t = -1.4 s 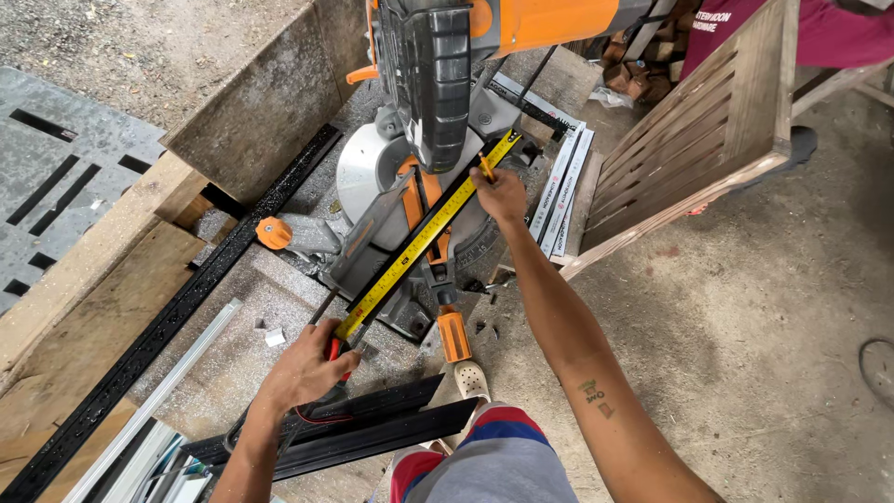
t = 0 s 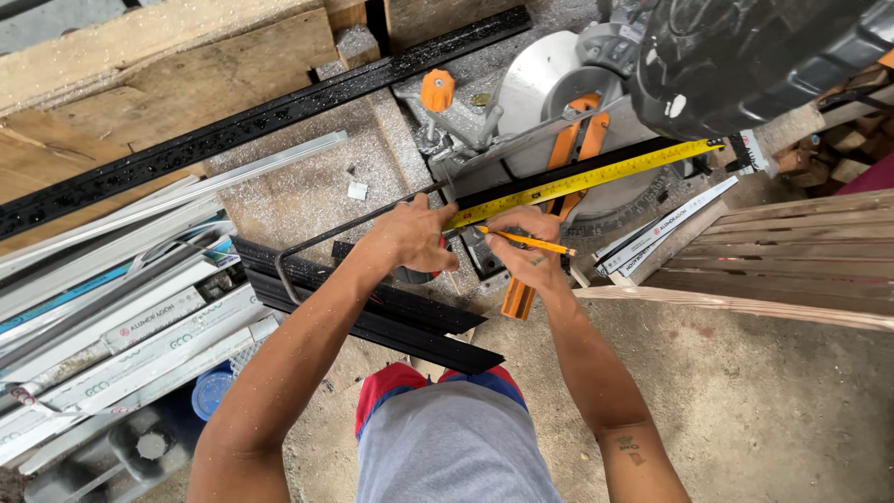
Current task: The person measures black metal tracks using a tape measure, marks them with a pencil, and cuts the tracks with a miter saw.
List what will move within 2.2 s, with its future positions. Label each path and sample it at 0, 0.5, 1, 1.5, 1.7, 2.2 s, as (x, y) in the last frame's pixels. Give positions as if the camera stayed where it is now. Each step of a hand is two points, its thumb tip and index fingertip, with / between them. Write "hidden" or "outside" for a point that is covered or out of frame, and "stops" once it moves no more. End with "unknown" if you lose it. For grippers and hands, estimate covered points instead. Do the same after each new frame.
red tape measure with yellow blade: (444, 233) (443, 235) (442, 237) (443, 238) (443, 248) (417, 330)
orange pencil: (528, 240) (518, 235) (518, 234) (568, 232) (618, 246) (480, 328)
left hand: (454, 268)/(453, 206) (454, 269)/(454, 209) (455, 270)/(454, 209) (456, 268)/(450, 212) (452, 286)/(446, 232) (419, 365)/(421, 286)
right hand: (491, 238)/(493, 230) (484, 231)/(486, 225) (484, 231)/(487, 226) (540, 218)/(534, 220) (632, 225)/(602, 214) (473, 325)/(474, 324)

